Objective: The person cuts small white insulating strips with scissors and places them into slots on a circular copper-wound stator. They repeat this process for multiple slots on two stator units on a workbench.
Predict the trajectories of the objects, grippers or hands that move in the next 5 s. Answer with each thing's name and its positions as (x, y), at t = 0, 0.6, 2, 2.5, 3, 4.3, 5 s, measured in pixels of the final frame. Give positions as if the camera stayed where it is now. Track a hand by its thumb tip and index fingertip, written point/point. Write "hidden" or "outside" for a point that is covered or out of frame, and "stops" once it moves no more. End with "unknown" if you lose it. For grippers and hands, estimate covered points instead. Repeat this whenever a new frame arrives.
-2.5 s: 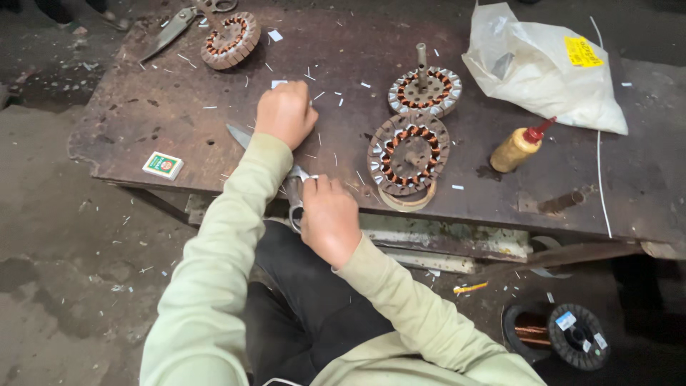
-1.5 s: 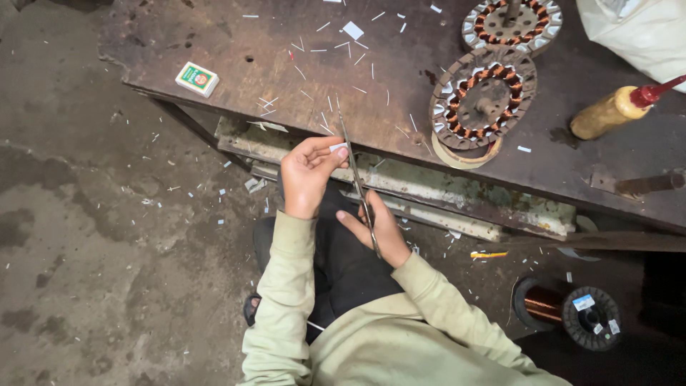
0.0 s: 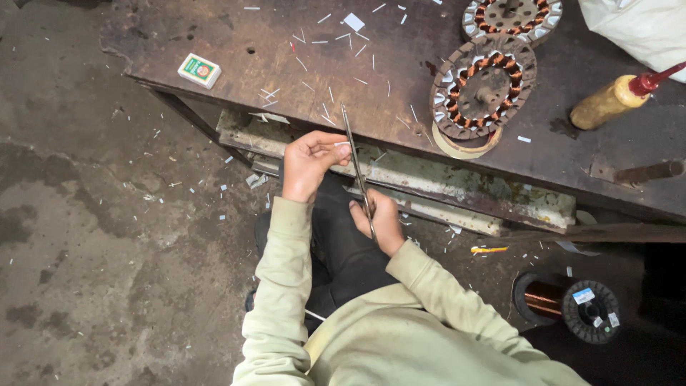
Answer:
large steel scissors: (358, 174) (331, 81) (335, 70) (335, 70) (335, 70) (372, 163) (365, 173)
small white insulating paper piece: (342, 145) (319, 156) (470, 45) (469, 44) hidden hidden hidden
small white insulating paper piece: (354, 21) (354, 21) (354, 21) (354, 21) (354, 21) (339, 125) (349, 134)
left hand: (344, 146)/(344, 137) (317, 164)/(314, 152) (447, 73)/(443, 44) (461, 71)/(453, 46) (470, 64)/(464, 56) (344, 129)/(339, 115) (351, 140)/(347, 129)
right hand: (353, 203)/(368, 213) (348, 128)/(360, 114) (474, 50)/(484, 40) (463, 63)/(487, 18) (484, 53)/(495, 33) (360, 205)/(369, 208) (350, 210)/(364, 197)

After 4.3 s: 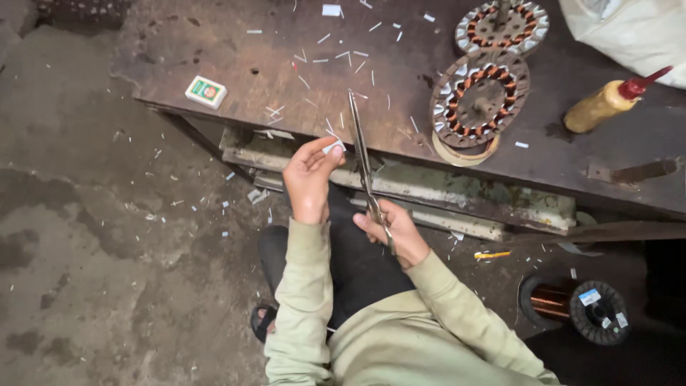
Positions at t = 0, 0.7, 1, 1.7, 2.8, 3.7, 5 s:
large steel scissors: (367, 180) (360, 192) (357, 189) (360, 150) (357, 186) (337, 90) (337, 90)
small white insulating paper piece: (333, 147) (343, 155) (341, 157) (313, 133) (344, 153) (413, 151) (489, 42)
left hand: (338, 150)/(333, 137) (345, 160)/(341, 149) (341, 163)/(339, 152) (316, 139)/(314, 129) (344, 159)/(343, 148) (400, 157)/(399, 150) (464, 65)/(469, 55)
right hand: (358, 222)/(366, 225) (348, 227)/(360, 213) (349, 227)/(366, 227) (353, 195)/(367, 200) (353, 216)/(369, 224) (424, 149)/(418, 141) (474, 54)/(496, 40)

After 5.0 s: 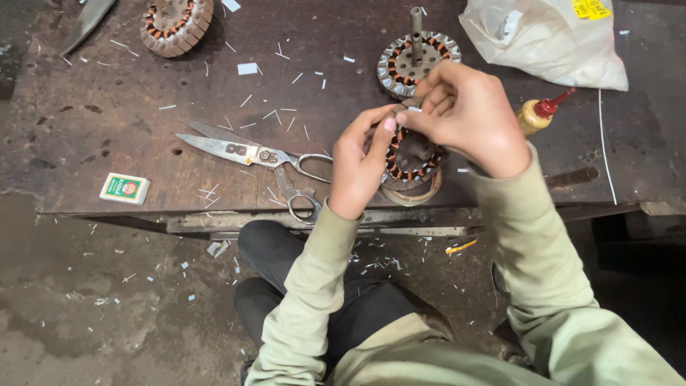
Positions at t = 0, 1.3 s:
copper-wound stator, partly insulated: (413, 148) (450, 185)
small white insulating paper piece: (413, 109) (462, 174)
left hand: (393, 123)/(396, 108) (454, 197)/(449, 171)
right hand: (401, 118)/(419, 97) (460, 188)/(476, 171)

